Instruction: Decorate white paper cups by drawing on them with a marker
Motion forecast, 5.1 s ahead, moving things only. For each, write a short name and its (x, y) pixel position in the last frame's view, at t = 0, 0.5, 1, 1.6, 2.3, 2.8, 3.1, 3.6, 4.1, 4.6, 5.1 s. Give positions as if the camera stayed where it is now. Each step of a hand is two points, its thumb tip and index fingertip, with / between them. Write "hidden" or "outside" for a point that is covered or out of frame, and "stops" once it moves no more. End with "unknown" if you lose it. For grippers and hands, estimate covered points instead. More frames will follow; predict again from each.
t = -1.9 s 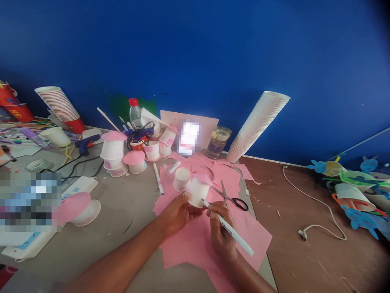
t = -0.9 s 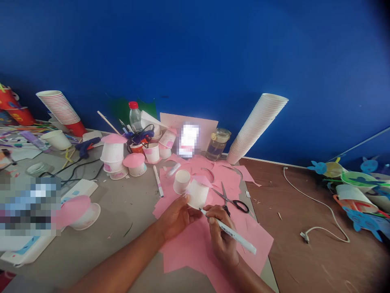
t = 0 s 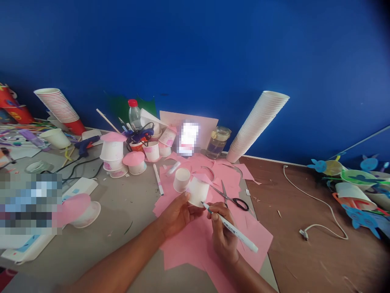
white marker with teal band: (229, 226) (229, 227) (227, 227) (227, 227) (230, 223) (230, 226) (230, 224) (234, 223) (223, 218) (221, 220) (217, 221)
left hand: (190, 192)/(199, 197) (189, 192)/(199, 197) (189, 192)/(199, 196) (189, 192)/(199, 196) (189, 192)/(197, 195) (188, 191)/(198, 195) (189, 191)/(198, 195) (189, 190)/(200, 194) (189, 191)/(205, 194) (190, 192)/(206, 194) (200, 209)/(206, 195)
right hand: (215, 214)/(209, 211) (214, 214)/(209, 213) (212, 216)/(206, 213) (212, 214)/(207, 213) (216, 211)/(210, 211) (216, 214)/(209, 214) (216, 212)/(210, 212) (222, 211)/(215, 205) (215, 206)/(215, 196) (212, 210)/(216, 198) (210, 210)/(211, 200)

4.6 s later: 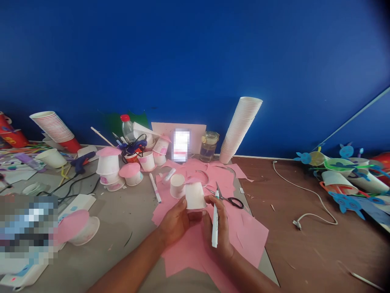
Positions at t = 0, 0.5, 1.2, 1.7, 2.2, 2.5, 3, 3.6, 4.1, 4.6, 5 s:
left hand: (186, 196)/(200, 197) (195, 211)/(200, 198) (197, 213)/(201, 203) (196, 214)/(200, 202) (196, 213)/(201, 201) (194, 211)/(200, 203) (195, 210)/(202, 199) (195, 210)/(201, 200) (195, 210)/(201, 199) (196, 208)/(201, 197) (199, 214)/(200, 202)
right hand: (207, 211)/(209, 199) (205, 212)/(204, 201) (205, 211)/(204, 202) (203, 210)/(203, 201) (202, 211)/(202, 202) stops

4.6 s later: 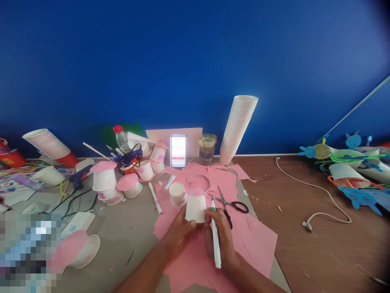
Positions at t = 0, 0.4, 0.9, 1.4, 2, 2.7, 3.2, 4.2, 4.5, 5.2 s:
white marker with teal band: (215, 233) (214, 229) (212, 229) (214, 240) (219, 241) (225, 235) (224, 230) (224, 224) (227, 225) (228, 226)
left hand: (197, 219)/(202, 204) (201, 225)/(202, 210) (201, 221)/(200, 209) (203, 221)/(202, 207) (201, 218)/(202, 207) (205, 220)/(201, 202) stops
right hand: (209, 219)/(204, 212) (207, 221)/(203, 213) (206, 222)/(202, 213) (206, 228)/(203, 218) (209, 230)/(205, 218) (212, 223)/(207, 225) (208, 221)/(207, 222) (209, 218)/(208, 223) (212, 218)/(211, 222) (214, 217)/(211, 219)

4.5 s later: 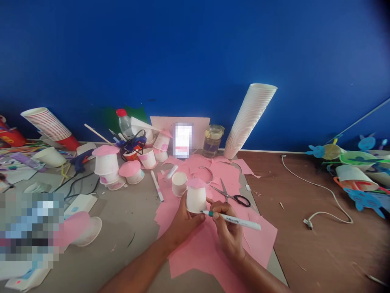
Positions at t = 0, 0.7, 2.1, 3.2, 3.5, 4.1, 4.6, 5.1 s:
left hand: (209, 214)/(204, 196) (209, 214)/(205, 196) (209, 213)/(206, 198) (208, 214)/(206, 199) (206, 213)/(206, 200) (202, 211)/(203, 200) stops
right hand: (215, 211)/(214, 215) (217, 210)/(214, 213) (216, 211)/(214, 216) (217, 208)/(215, 215) (221, 207)/(218, 209) (225, 209)/(218, 202) (220, 214)/(214, 208) (218, 216)/(212, 210)

